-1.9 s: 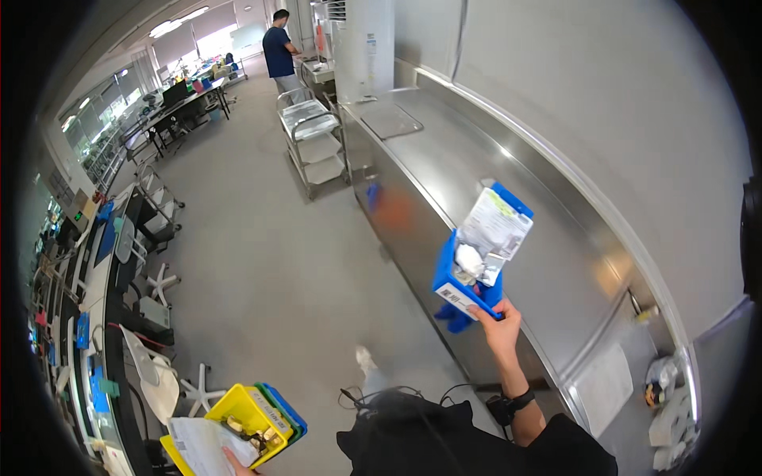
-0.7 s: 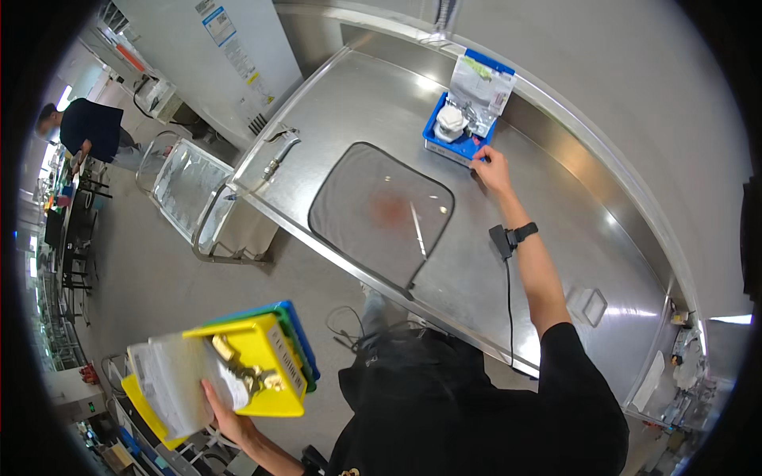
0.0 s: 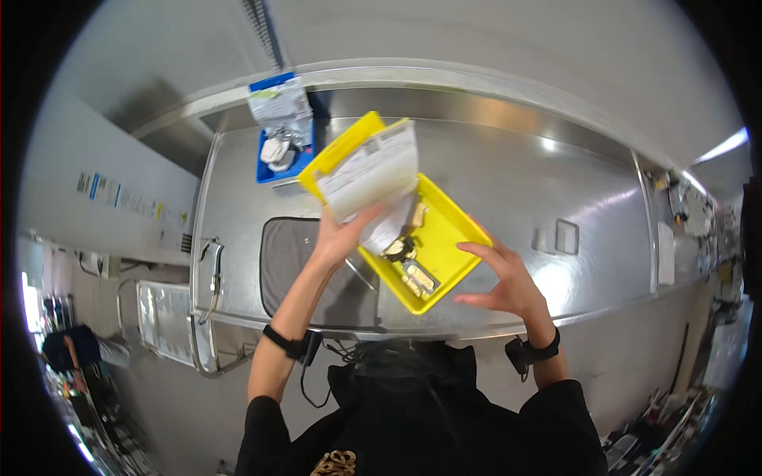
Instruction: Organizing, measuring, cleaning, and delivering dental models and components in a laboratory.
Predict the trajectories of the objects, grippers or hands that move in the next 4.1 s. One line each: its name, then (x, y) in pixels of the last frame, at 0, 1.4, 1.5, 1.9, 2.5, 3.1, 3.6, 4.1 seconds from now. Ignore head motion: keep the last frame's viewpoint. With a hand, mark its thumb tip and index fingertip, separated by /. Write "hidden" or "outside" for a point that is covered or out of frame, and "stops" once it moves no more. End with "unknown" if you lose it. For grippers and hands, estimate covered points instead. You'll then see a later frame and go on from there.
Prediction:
yellow tray with paperwork: (414, 238) (557, 261) (534, 262) (356, 295) (217, 275) stops
metal air blow gun with hose: (217, 262) (217, 262) (217, 262) (224, 254) (196, 290) (280, 366) (237, 372) (211, 385)
small dental model on black articulator: hidden (549, 252) (525, 245) (365, 284) (281, 272) (221, 261) (194, 277) (189, 361)
small dental model on black articulator: hidden (533, 286) (511, 286) (350, 325) (220, 296) stops
left hand: (380, 212)/(373, 190) (252, 210)/(230, 200) (222, 262)/(202, 259) (227, 271)/(217, 273) (186, 315)/(182, 308) (229, 270)/(227, 258) (192, 278)/(197, 276) (187, 358)/(192, 351)
right hand: (461, 287)/(467, 248) (549, 319)/(565, 314) (537, 315)/(554, 309) (396, 339)/(412, 326) (243, 318)/(249, 294) (276, 353)/(266, 347) (211, 372)/(205, 365) (203, 391)/(205, 385)

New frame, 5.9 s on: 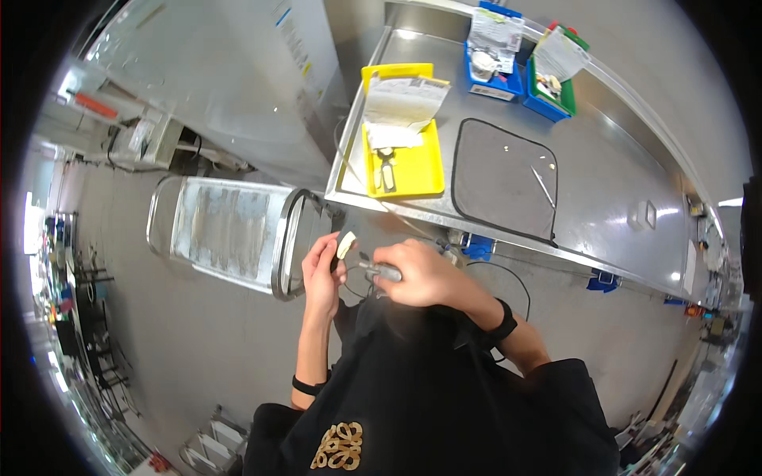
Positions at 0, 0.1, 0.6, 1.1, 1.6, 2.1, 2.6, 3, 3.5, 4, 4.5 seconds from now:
metal air blow gun with hose: (382, 271) (380, 275) (411, 266) (413, 262) (390, 273) (367, 270) (365, 275) (365, 269) (354, 269) (373, 266) (343, 221)
small dental model on black articulator: (344, 248) (348, 235) (421, 152) stops
small dental model on black articulator: (388, 175) (388, 175) (390, 168) (392, 162) (346, 245) (344, 283) (350, 292) (353, 280) (337, 256) (411, 176) (411, 176)
left hand: (333, 241)/(344, 233) (334, 230)/(346, 221) (402, 163)/(400, 140) (397, 164)/(394, 155) (318, 227)/(337, 221) (314, 249)/(337, 264) (322, 245)/(345, 270) (328, 246)/(344, 258) (304, 237)/(324, 241) (400, 152)/(398, 139) (324, 260)/(327, 263)
right hand: (380, 282)/(380, 269) (380, 286)/(380, 271) (394, 270)/(398, 262) (395, 265)/(400, 259) (379, 280)/(384, 267) (369, 282)/(368, 265) (369, 282)/(365, 265) (374, 279)/(370, 265) (371, 281)/(361, 268) (355, 278)/(351, 269) (384, 211)/(381, 195)

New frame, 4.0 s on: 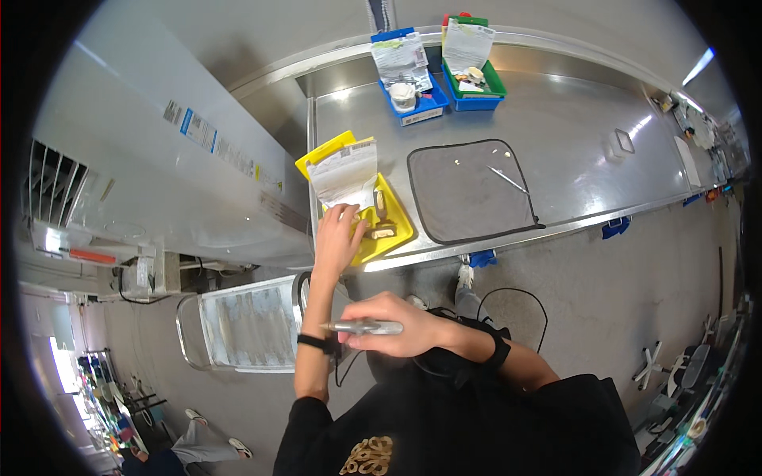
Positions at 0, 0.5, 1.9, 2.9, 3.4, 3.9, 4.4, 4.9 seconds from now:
yellow tray with paperwork: (363, 217) (363, 217) (479, 66) (489, 57) hidden hidden hidden hidden
metal air blow gun with hose: (367, 327) (338, 294) (348, 220) (348, 220) hidden hidden hidden hidden
small dental model on black articulator: (380, 202) (380, 202) (485, 74) hidden hidden hidden hidden hidden
small dental model on black articulator: (381, 232) (381, 232) (479, 84) hidden hidden hidden hidden hidden
left hand: (361, 215)/(355, 205) (334, 332)/(340, 333) (374, 293)/(378, 301) (524, 349)/(518, 350) (592, 356)/(580, 346) (567, 404)/(561, 395) (577, 387)/(571, 375) (628, 397)/(628, 398)
right hand: (352, 343)/(348, 337) (363, 277)/(359, 261) (497, 89)/(505, 105) (505, 125)/(495, 116) (514, 309)/(510, 298) (505, 351)/(496, 348) (509, 425)/(506, 431) (558, 467)/(552, 475)

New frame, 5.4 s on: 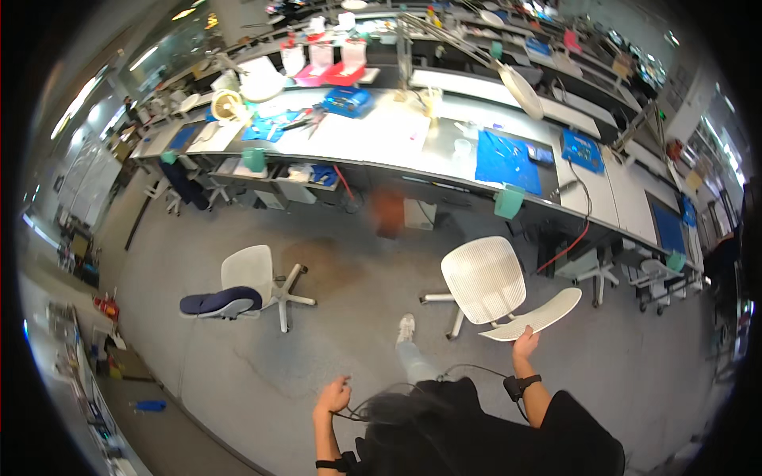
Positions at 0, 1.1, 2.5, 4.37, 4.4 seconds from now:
left hand: (346, 387)/(344, 377) (338, 266)/(339, 270) (434, 255)/(409, 251) (436, 239)/(422, 229) (436, 240)/(423, 229)
right hand: (529, 326)/(532, 325) (513, 358)/(504, 369) (549, 292)/(551, 289) (507, 273)/(511, 275) (507, 274)/(512, 276)

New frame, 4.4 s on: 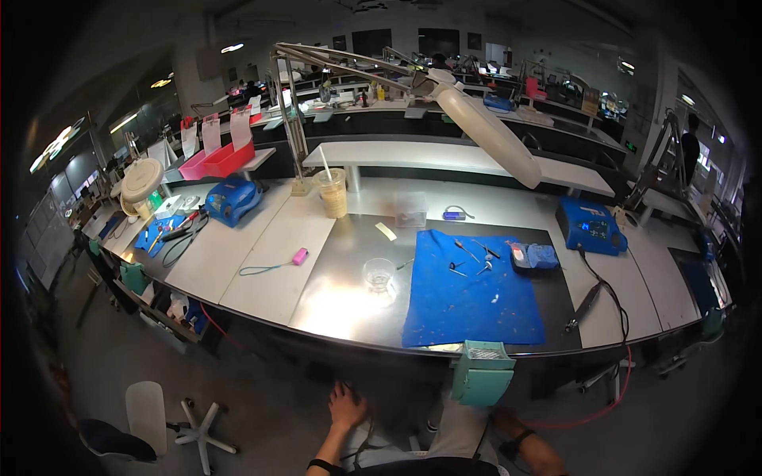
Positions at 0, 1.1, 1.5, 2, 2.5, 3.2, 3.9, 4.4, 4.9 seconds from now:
left hand: (365, 401)/(345, 384) (364, 401)/(345, 385) (360, 403)/(339, 387) (358, 403)/(338, 386) (321, 425)/(308, 401) outside unknown
right hand: (485, 420)/(492, 418) (457, 391)/(462, 383) (440, 400)/(446, 391) (455, 387)/(460, 379) (500, 425)/(500, 422) (436, 419)/(445, 392) (381, 425)/(388, 406) outside outside

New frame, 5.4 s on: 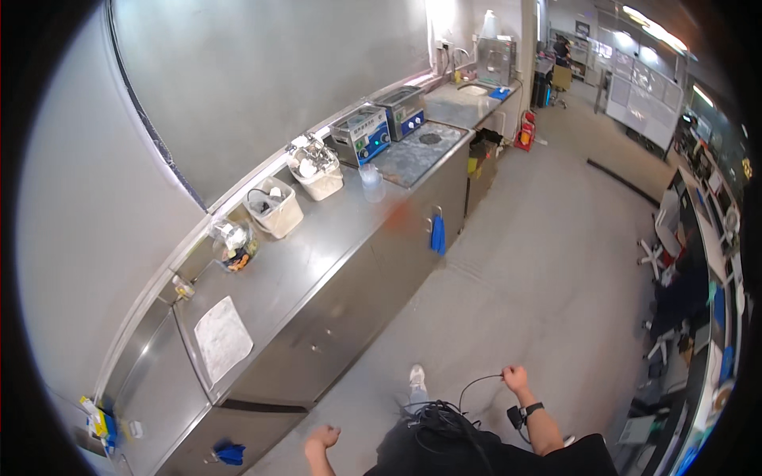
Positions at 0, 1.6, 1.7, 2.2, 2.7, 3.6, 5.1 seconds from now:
clear plastic cup: hidden (359, 124) (359, 124) (351, 126) (343, 132) (357, 104) (490, 103)
left hand: (340, 427)/(331, 427) (361, 122)/(356, 124) (354, 126)/(348, 128) (340, 125)/(338, 128) (329, 132)/(327, 135) (346, 102)/(341, 105) (488, 94)/(486, 97)
right hand: (502, 373)/(502, 377) (388, 152)/(395, 158) (389, 152)/(394, 153) (413, 141)/(420, 142) (536, 174)/(538, 179) (562, 216)/(563, 221) (493, 97)/(495, 100)

